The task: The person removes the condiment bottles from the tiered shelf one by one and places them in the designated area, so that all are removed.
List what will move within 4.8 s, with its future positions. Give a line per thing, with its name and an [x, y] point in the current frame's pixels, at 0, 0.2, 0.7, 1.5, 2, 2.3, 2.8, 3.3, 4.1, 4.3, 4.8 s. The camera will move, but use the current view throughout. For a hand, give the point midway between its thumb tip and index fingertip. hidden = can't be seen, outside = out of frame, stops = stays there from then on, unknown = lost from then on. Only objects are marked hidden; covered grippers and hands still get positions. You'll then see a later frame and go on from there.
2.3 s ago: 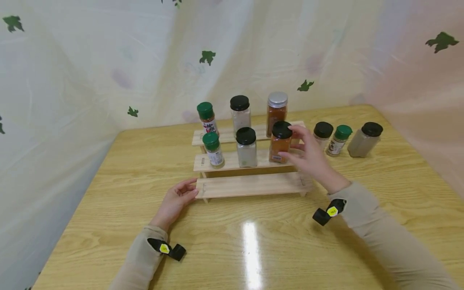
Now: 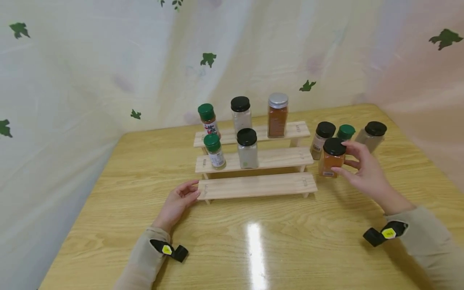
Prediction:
right hand: [340, 156] [338, 157] [337, 157] [337, 156] [337, 155] [337, 157] [341, 150] [341, 138] [289, 143] [274, 145] [257, 147]

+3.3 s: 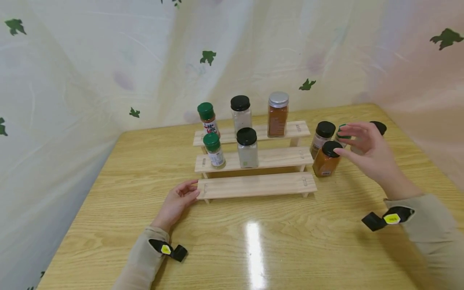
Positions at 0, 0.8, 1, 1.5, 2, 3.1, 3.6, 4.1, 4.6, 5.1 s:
black-lidded jar of white powder: [247, 148] [247, 148] [247, 148] [247, 148] [247, 148] [247, 148] [247, 149] [252, 152] [262, 156] [280, 158]
right hand: [341, 138] [289, 142] [274, 144] [256, 147] [252, 149] [250, 148] [250, 148] [256, 151] [266, 155] [287, 160]

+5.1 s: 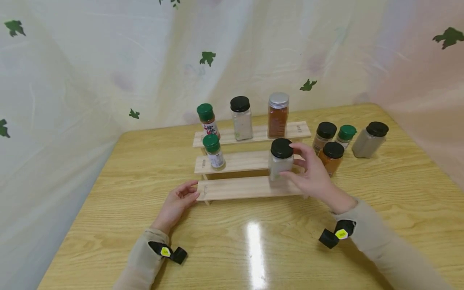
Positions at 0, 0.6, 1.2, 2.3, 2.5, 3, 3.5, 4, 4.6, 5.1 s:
black-lidded jar of white powder: [281, 160] [316, 154] [373, 142] [355, 161] stops
right hand: [287, 161] [327, 154] [386, 141] [362, 157] [362, 157] [365, 155] [368, 153] [378, 145] [352, 149] [310, 151]

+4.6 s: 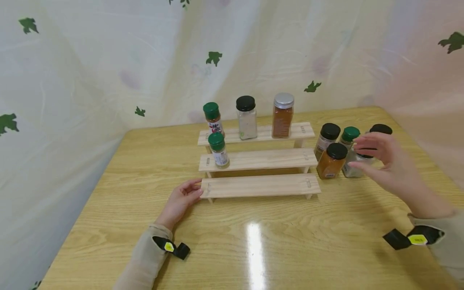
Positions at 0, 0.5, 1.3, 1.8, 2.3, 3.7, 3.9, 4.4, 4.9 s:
small green-capped bottle of pale seasoning: [219, 150] [219, 150] [219, 150] [219, 150] [219, 150] [270, 167] [283, 169] [331, 165] [384, 159]
right hand: [355, 150] [314, 151] [237, 150] [220, 151] [219, 150] [274, 164] [287, 164] [339, 164] [391, 158]

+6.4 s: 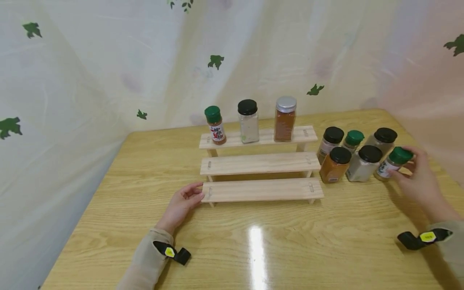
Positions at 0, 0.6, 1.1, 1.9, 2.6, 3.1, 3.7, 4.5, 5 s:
right hand: [397, 157] [394, 156] [393, 155] [416, 144] [343, 127] [300, 118] [285, 116] [283, 117] [285, 122]

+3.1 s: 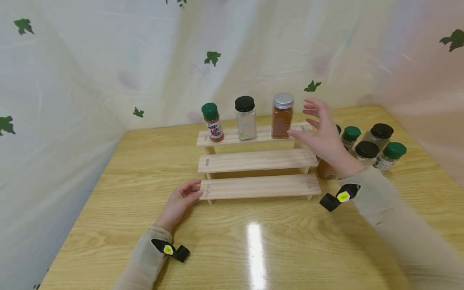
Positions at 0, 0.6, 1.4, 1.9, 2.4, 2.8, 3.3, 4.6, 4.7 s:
silver-lidded jar of red-brown spice: [282, 116] [282, 116] [282, 117] [283, 122] [295, 133] [308, 150] [328, 170] [344, 185] [343, 185]
right hand: [298, 115] [283, 113] [280, 114] [283, 119] [295, 131] [310, 150] [328, 169] [343, 184] [342, 184]

